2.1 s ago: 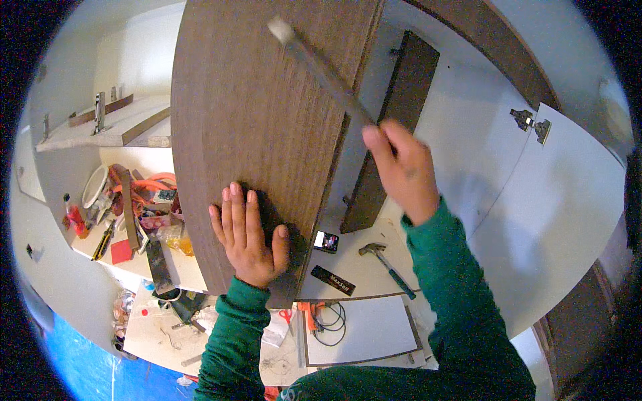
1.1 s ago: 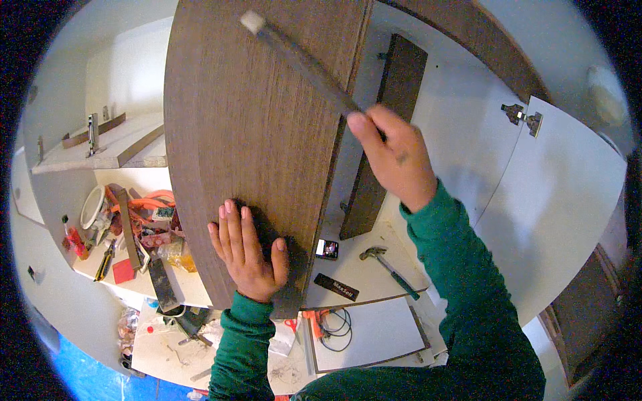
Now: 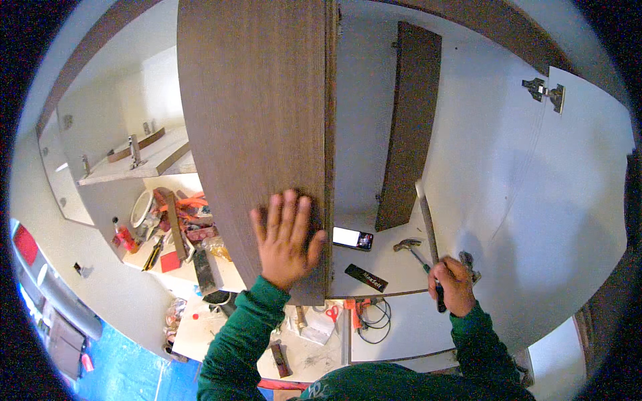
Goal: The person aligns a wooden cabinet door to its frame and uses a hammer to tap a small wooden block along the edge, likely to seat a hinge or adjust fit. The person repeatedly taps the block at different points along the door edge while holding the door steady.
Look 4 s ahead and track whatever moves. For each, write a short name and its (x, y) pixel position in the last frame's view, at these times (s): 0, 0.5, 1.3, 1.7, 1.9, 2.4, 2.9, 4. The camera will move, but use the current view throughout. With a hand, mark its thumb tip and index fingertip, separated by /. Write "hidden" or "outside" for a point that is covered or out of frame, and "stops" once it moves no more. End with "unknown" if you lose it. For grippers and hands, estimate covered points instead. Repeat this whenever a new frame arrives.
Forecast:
long metal file with black handle: (432, 244) (425, 268) (410, 278) (413, 270) (399, 260) (345, 236) (349, 224) (314, 180)
left hand: (319, 229)/(297, 193) (344, 119)/(317, 62) (315, 285)/(318, 260) (312, 372)/(310, 373) (310, 364)/(304, 372) (321, 297)/(306, 277) (337, 248)/(319, 214) (299, 214)/(267, 174)
right hand: (436, 265)/(434, 277) (426, 289)/(425, 296) (409, 300)/(404, 301) (411, 298)/(401, 291) (403, 295)/(398, 288) (377, 269)/(381, 259) (383, 250)/(387, 247) (363, 213)/(366, 211)

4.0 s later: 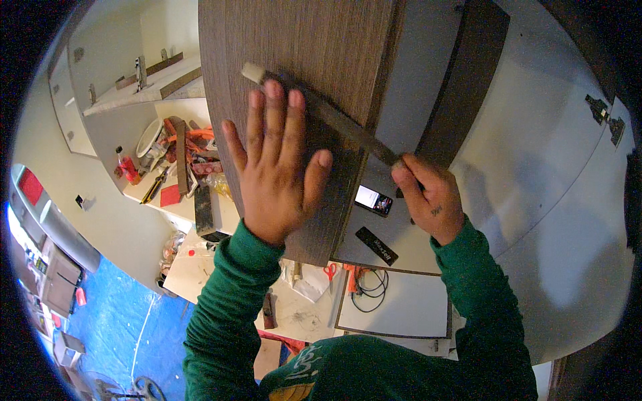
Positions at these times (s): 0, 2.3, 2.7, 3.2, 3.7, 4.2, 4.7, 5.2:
long metal file with black handle: (346, 125) (369, 150) (389, 27) outside (348, 237) (442, 222) (433, 237) (431, 236)
left hand: (323, 161)/(292, 106) (352, 167)/(319, 99) (334, 53)/outside outside (315, 271)/(305, 225) (392, 47)/outside (316, 276)/(339, 266) (350, 199)/(334, 151)
right hand: (397, 177)/(400, 174) (413, 173)/(416, 164) (427, 87)/(425, 93) (440, 32)/(435, 45) (386, 257)/(389, 253) (439, 247)/(424, 257) (433, 249)/(418, 260) (431, 249)/(417, 260)

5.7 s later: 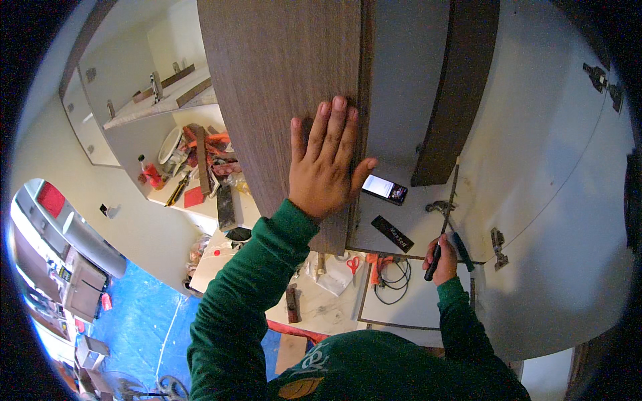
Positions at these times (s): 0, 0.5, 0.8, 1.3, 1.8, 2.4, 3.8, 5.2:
long metal file with black handle: (446, 219) (451, 190) (396, 153) (386, 145) (384, 127) (381, 157) (389, 101) (372, 108)
left hand: (369, 163)/(348, 113) (354, 276)/(361, 257) (309, 343)/(301, 341) (298, 372)/(290, 368) (301, 361)/(291, 355) (302, 362)/(295, 359) (303, 347)/(298, 345) (291, 353)/(288, 351)
right hand: (446, 235)/(434, 247) (448, 221)/(441, 218) (417, 193)/(422, 199) (400, 168)/(412, 180) (397, 152)/(409, 174) (392, 173)/(404, 191) (399, 123)/(411, 151) (386, 137)/(405, 155)

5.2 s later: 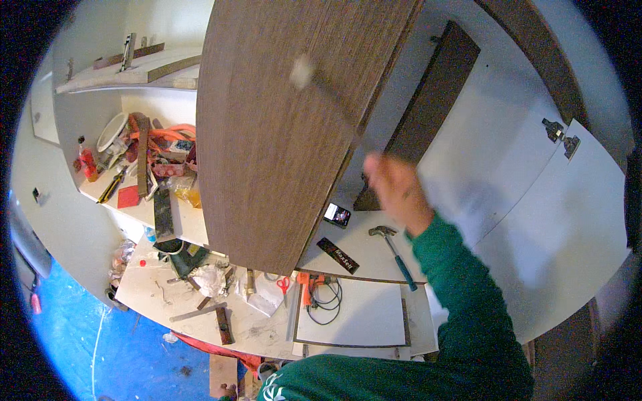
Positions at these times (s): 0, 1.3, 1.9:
long metal file with black handle: (351, 130) (381, 247) (385, 245)
left hand: (229, 375)/(225, 373) (249, 372)/(239, 380) (261, 379)/(250, 376)
right hand: (362, 160)/(372, 180) (368, 258)/(369, 258) (372, 255)/(372, 257)

